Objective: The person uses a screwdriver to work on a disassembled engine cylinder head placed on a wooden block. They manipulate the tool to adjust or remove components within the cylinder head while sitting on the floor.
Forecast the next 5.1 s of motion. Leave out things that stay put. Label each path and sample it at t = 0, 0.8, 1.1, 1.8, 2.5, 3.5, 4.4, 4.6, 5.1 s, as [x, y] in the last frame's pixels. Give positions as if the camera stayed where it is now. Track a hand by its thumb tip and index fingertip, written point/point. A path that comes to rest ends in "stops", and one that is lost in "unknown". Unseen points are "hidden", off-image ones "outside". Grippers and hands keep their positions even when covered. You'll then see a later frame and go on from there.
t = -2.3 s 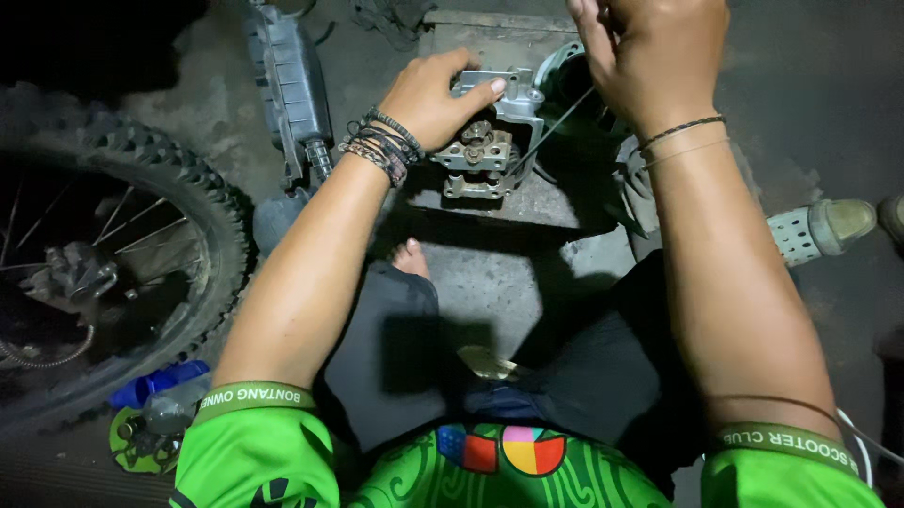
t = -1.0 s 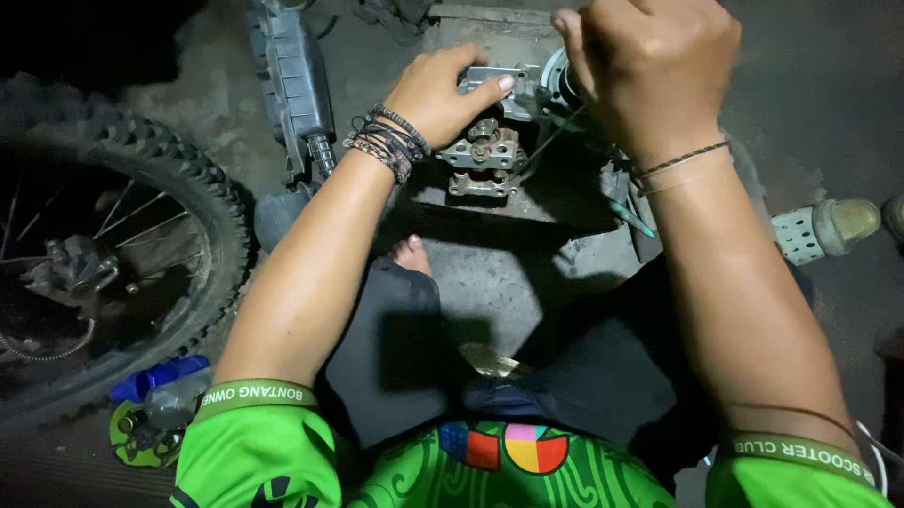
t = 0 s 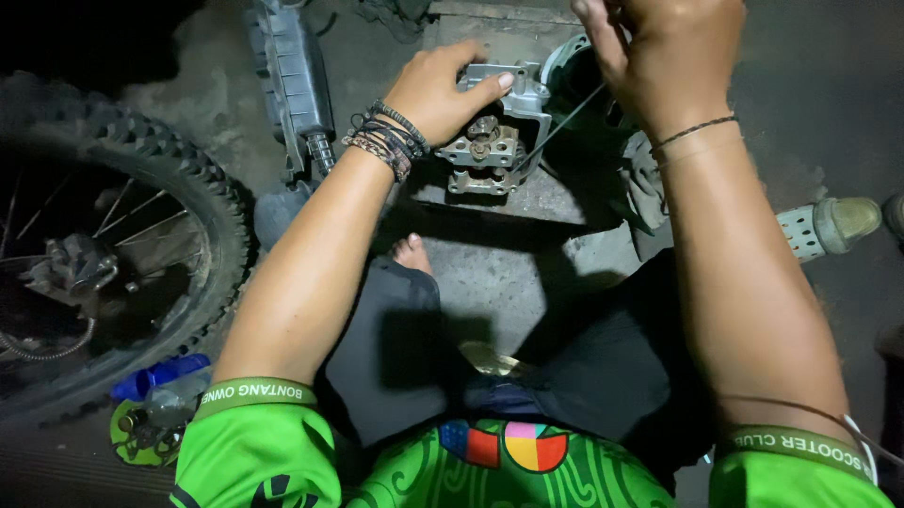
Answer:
T-handle screwdriver with long metal shaft: [589, 97] [596, 93] [589, 97] [598, 123] [598, 110] [593, 117] [595, 121] [598, 119] [602, 116]
right hand: outside/[606, 25] [581, 17]/[599, 24] [580, 4]/[601, 5] [599, 18]/[626, 40] [591, 12]/[607, 35] [587, 14]/[613, 44] [597, 12]/[613, 50] [604, 10]/[622, 47] [602, 15]/[624, 51]

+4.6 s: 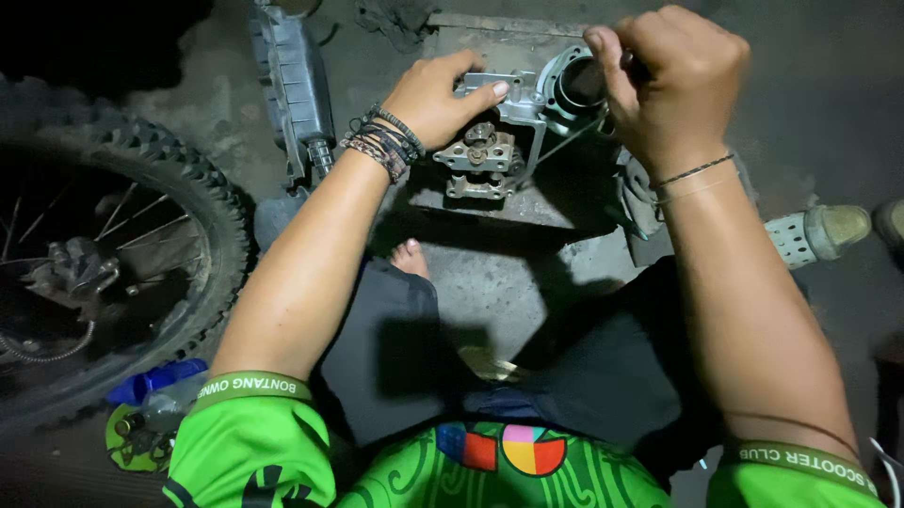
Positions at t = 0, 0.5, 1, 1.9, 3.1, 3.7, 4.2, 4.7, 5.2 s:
T-handle screwdriver with long metal shaft: [589, 127] [593, 124] [578, 133] [577, 157] [569, 157] [513, 241] [521, 221] [563, 193] [602, 166]
right hand: [593, 24]/[612, 59] [591, 29]/[613, 62] [580, 46]/[595, 73] [583, 76]/[610, 113] [560, 87]/[592, 101] [491, 285]/[483, 286] [494, 261]/[487, 250] [582, 203]/[565, 184] [641, 150]/[616, 145]

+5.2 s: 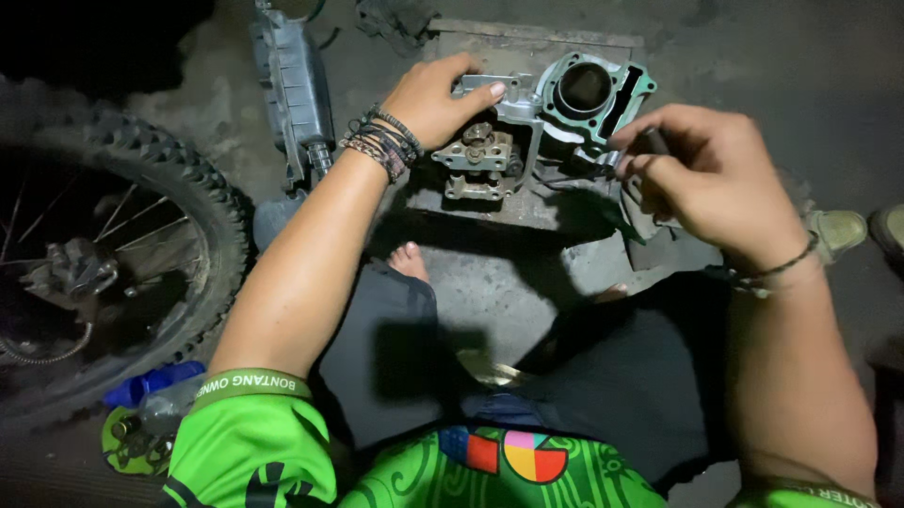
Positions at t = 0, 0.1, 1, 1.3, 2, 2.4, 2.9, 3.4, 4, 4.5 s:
T-handle screwdriver with long metal shaft: [600, 171] [595, 176] [611, 162] [604, 159] [603, 168] [597, 164] [598, 171] [583, 176] [545, 203] [550, 222]
right hand: [639, 155]/[614, 150] [629, 160]/[604, 152] [656, 135]/[631, 132] [646, 138]/[619, 133] [650, 147]/[610, 133] [651, 154]/[607, 135] [645, 155]/[609, 148] [622, 165]/[596, 168] [595, 235]/[565, 213] [586, 238]/[555, 206]

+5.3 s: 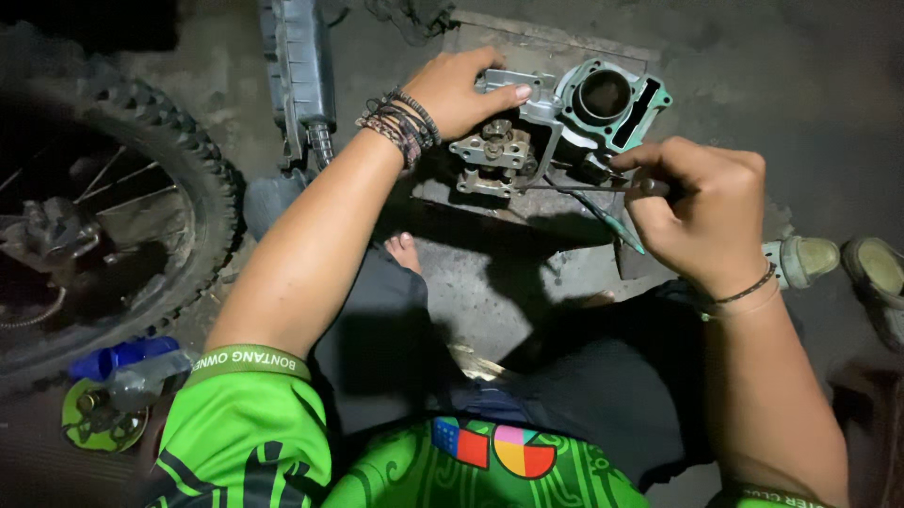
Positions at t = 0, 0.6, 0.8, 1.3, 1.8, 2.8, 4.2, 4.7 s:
T-handle screwdriver with long metal shaft: [593, 189] [595, 191] [607, 185] [619, 144] [620, 134] [611, 124] stops
right hand: [656, 192]/[618, 171] [642, 200]/[613, 177] [657, 189]/[663, 167] [631, 134]/[645, 126] [560, 147]/[551, 141] [562, 137]/[551, 138] stops

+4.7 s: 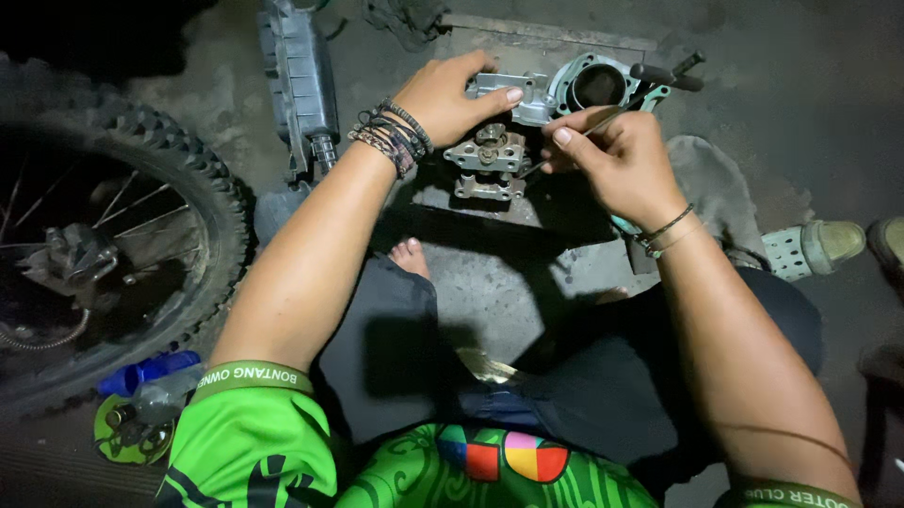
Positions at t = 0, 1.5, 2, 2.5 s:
T-handle screwdriver with long metal shaft: [607, 119] [605, 129] [604, 156] [610, 159]
right hand: [557, 131]/[546, 138] [553, 141]/[541, 141] [547, 164]/[531, 156] [544, 174]/[530, 165]

